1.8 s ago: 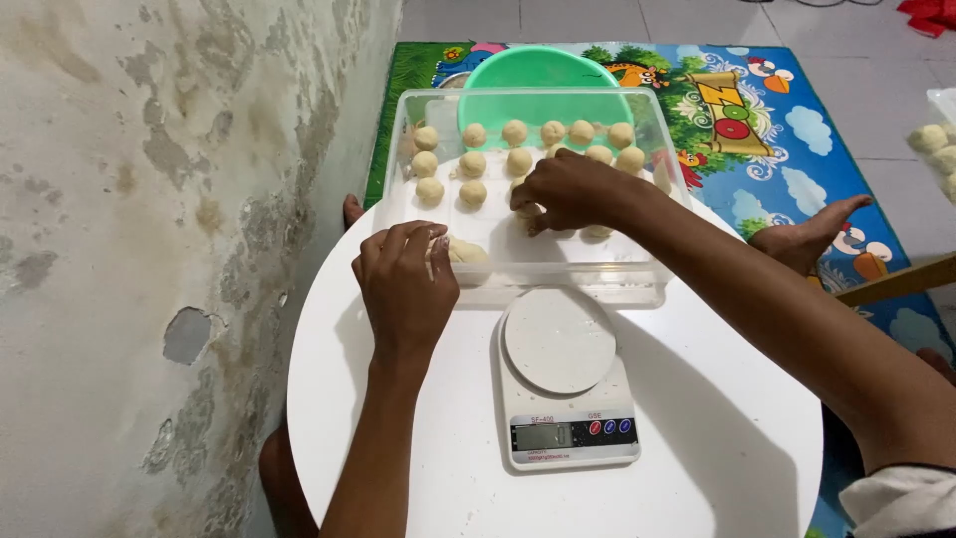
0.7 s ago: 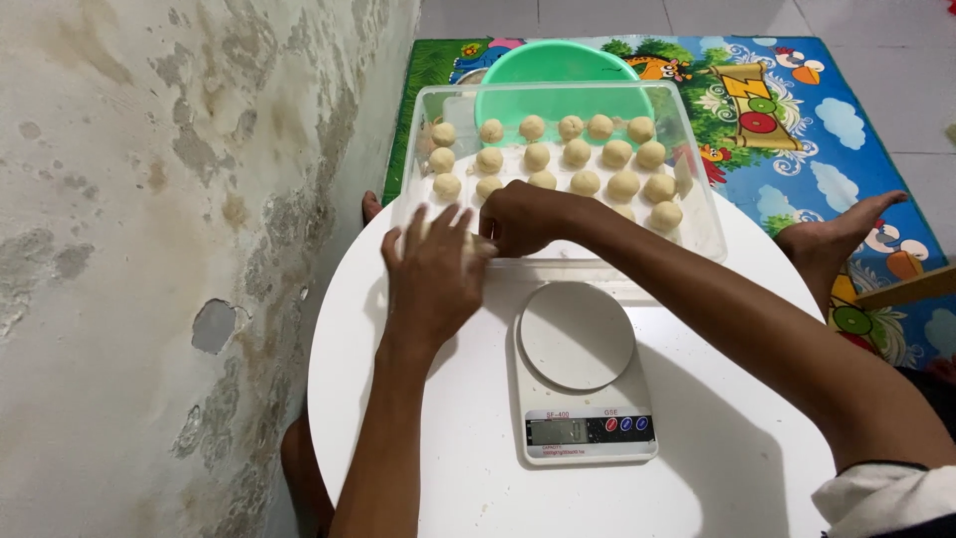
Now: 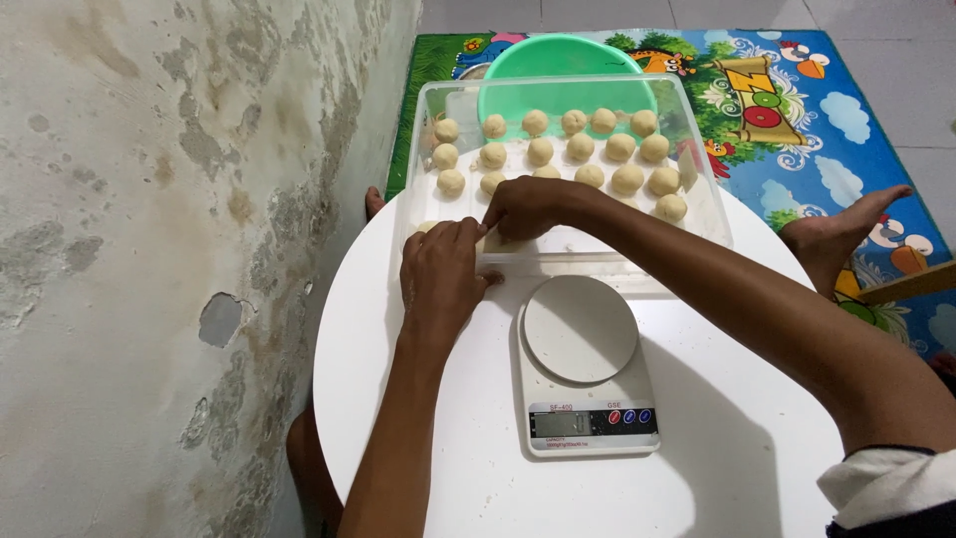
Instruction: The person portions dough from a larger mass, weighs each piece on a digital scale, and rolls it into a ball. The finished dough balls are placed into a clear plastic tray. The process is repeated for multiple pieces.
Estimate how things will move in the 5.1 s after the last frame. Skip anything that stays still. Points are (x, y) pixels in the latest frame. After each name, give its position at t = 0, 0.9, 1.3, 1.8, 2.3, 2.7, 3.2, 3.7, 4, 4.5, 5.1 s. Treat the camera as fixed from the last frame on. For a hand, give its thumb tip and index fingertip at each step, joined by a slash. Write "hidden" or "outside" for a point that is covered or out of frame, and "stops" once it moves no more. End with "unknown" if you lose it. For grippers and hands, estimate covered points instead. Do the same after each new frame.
torn portion of dough: hidden (499, 234) (508, 236) (628, 248) (580, 316) (570, 310) stops
left hand: (488, 278)/(478, 235) (473, 273)/(482, 233) (478, 269)/(486, 241) (483, 274)/(483, 245) (487, 275)/(485, 238) (484, 273)/(483, 239) (480, 272)/(482, 239) (476, 272)/(479, 240) (466, 270)/(476, 236) (467, 274)/(481, 239) (488, 274)/(479, 235)
right hand: (501, 228)/(480, 239) (496, 240)/(483, 239) (524, 227)/(491, 243) (636, 257)/(619, 227) (601, 295)/(566, 299) (528, 215)/(520, 219) (487, 245)/(497, 244) (488, 226)/(500, 235) (537, 201)/(528, 177) (601, 300)/(577, 293) (597, 248)/(598, 245)

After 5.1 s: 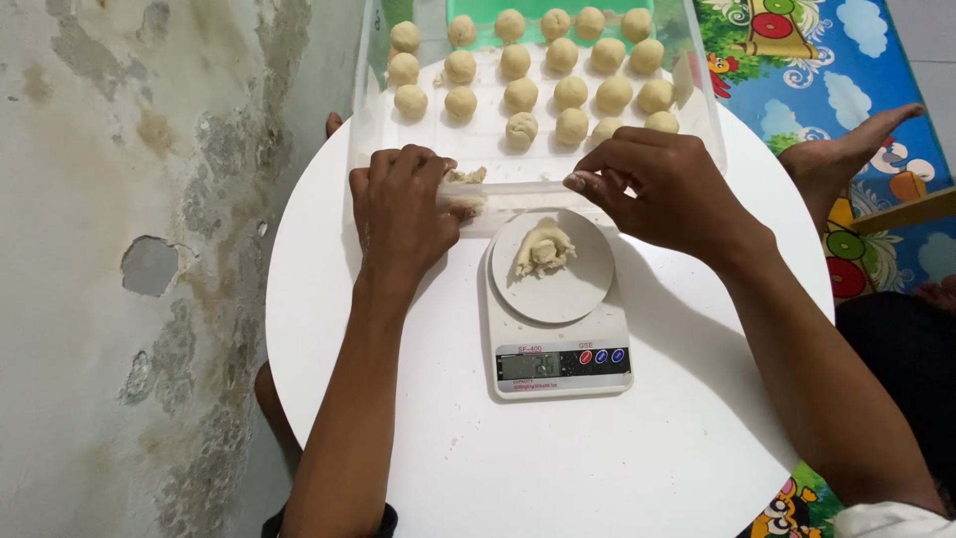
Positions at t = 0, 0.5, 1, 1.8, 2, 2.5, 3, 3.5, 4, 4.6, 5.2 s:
torn portion of dough: (544, 248) (544, 248) (544, 248) (543, 252) (549, 250) (587, 228) (569, 207) (580, 202) (568, 223) (576, 218) (567, 223)
left hand: (459, 212)/(446, 167) (459, 210)/(447, 164) (459, 208)/(447, 163) (568, 289)/(540, 225) (552, 268)/(543, 228) (586, 256)/(593, 194) (569, 224)/(556, 187) (533, 230)/(581, 183) (560, 224)/(560, 206) (596, 269)/(575, 168) (551, 221)/(588, 189)
right hand: (577, 179)/(577, 175) (585, 180)/(585, 178) (591, 176)/(590, 179) (576, 232)/(623, 238) (564, 267)/(627, 248) (540, 228)/(580, 253) (568, 181)/(551, 234) (555, 205)/(567, 237) (602, 198)/(584, 259) (568, 205)/(581, 254) (552, 222)/(588, 248)

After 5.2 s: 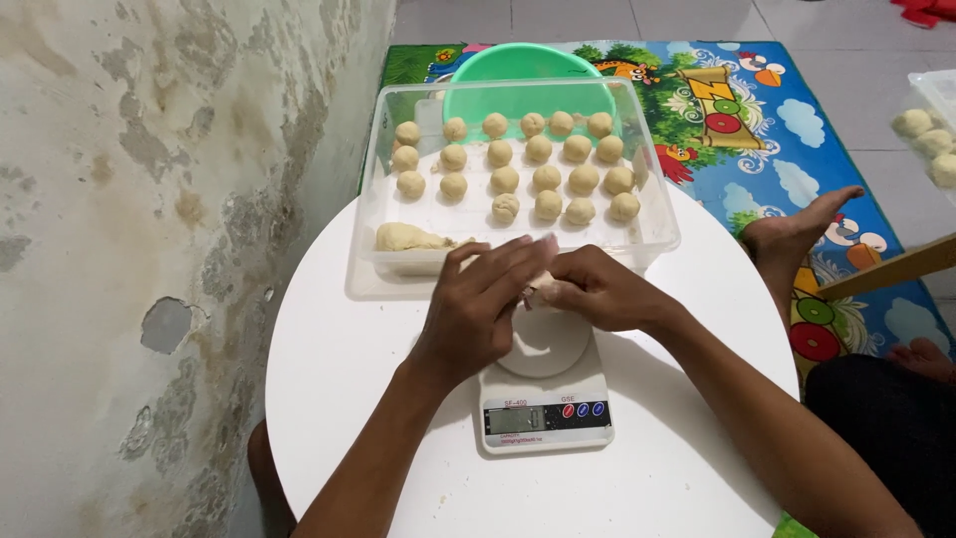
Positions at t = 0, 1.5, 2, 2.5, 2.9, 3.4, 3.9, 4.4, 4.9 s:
torn portion of dough: (539, 284) (529, 281) (537, 267) (535, 282) (542, 273) (539, 289) (555, 298) (538, 312) (549, 317)
left hand: (527, 283)/(556, 256) (513, 279)/(517, 280) (519, 271)/(527, 254) (511, 279)/(540, 258) (543, 298)/(534, 251) (526, 280)/(524, 290) (541, 334)/(548, 236) (533, 324)/(526, 309) (547, 319)/(542, 284)
right hand: (527, 284)/(561, 307) (536, 276)/(551, 321) (538, 258)/(548, 305) (523, 289)/(554, 311) (541, 259)/(560, 311) (545, 291)/(562, 304) (556, 300)/(566, 309) (554, 337)/(567, 306) (541, 336)/(559, 322)

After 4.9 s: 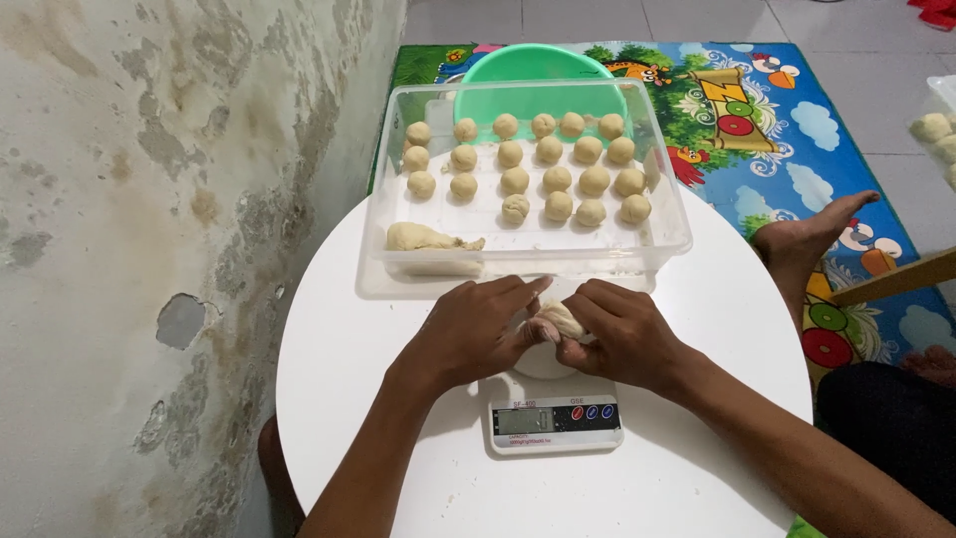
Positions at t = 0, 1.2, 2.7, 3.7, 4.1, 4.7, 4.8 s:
torn portion of dough: (557, 320) (574, 318) (565, 310) (576, 312) (573, 315) (571, 320) (566, 309)
left hand: (555, 322)/(551, 286) (570, 340)/(556, 312) (567, 366)/(559, 287) (561, 332)/(564, 284) (546, 316)/(536, 330) (559, 330)/(543, 319) (562, 322)/(534, 316)
right hand: (549, 339)/(568, 325) (565, 341)/(604, 345) (563, 317)/(569, 320) (579, 304)/(586, 344) (560, 326)/(574, 317) (565, 316)/(580, 336) (581, 313)/(582, 327)

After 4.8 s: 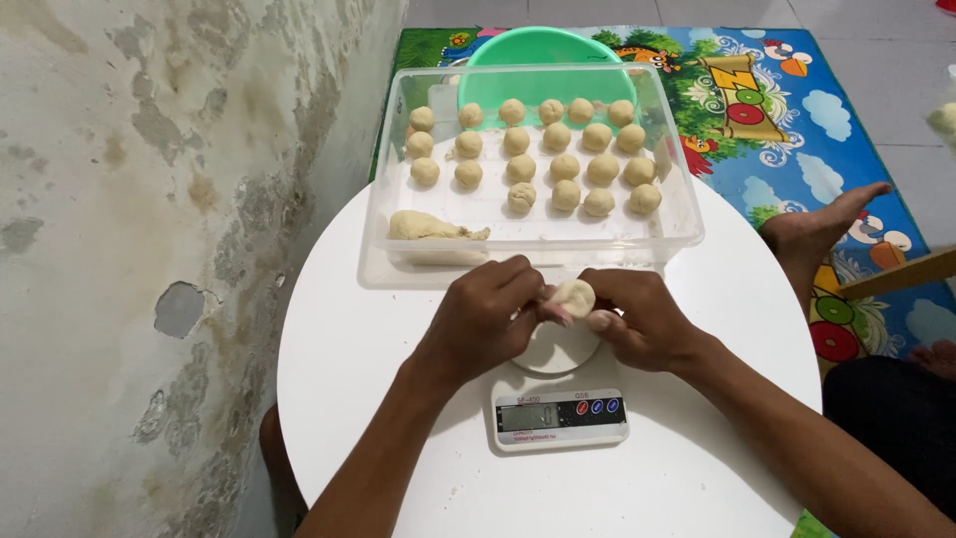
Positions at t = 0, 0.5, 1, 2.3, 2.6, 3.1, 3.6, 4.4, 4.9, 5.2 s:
torn portion of dough: (572, 299) (585, 303) (574, 313) (562, 313) (556, 303) (562, 326) (570, 294) (567, 286) (559, 327) (572, 303)
left hand: (568, 313)/(539, 306) (557, 298)/(545, 308) (556, 299)/(550, 310) (560, 310)/(550, 292) (565, 349)/(582, 261) (565, 310)/(541, 323) (573, 309)/(575, 262) (571, 320)/(564, 264) (560, 299)/(536, 317) (587, 336)/(572, 282)
right hand: (588, 304)/(587, 318) (582, 303)/(588, 322) (552, 352)/(566, 321) (564, 330)/(593, 339) (567, 311)/(587, 336) (551, 341)/(573, 313) (579, 295)/(586, 314) (583, 286)/(591, 311) (555, 354)/(570, 312) (576, 303)/(583, 321)

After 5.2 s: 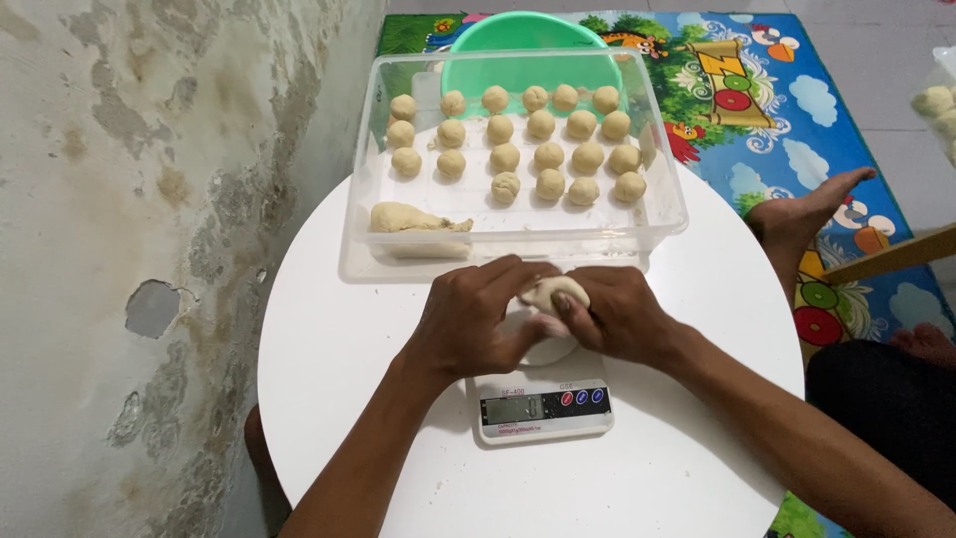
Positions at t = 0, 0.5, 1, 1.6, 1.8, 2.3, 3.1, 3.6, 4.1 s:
torn portion of dough: (556, 294) (551, 285) (568, 280) (568, 297) (573, 299) (543, 289) (534, 280) (546, 281) (548, 295)
left hand: (569, 328)/(556, 273) (533, 282)/(525, 292) (549, 308)/(570, 251) (560, 370)/(550, 285) (558, 344)/(580, 278) (534, 295)/(529, 290) (536, 291)/(531, 289) (556, 295)/(538, 258) (529, 292)/(521, 304)
right hand: (561, 295)/(569, 312) (543, 320)/(568, 291) (574, 283)/(581, 303) (581, 284)/(586, 314) (566, 294)/(586, 318) (539, 311)/(559, 277) (542, 306)/(555, 264) (548, 296)/(552, 286) (548, 316)/(563, 305)

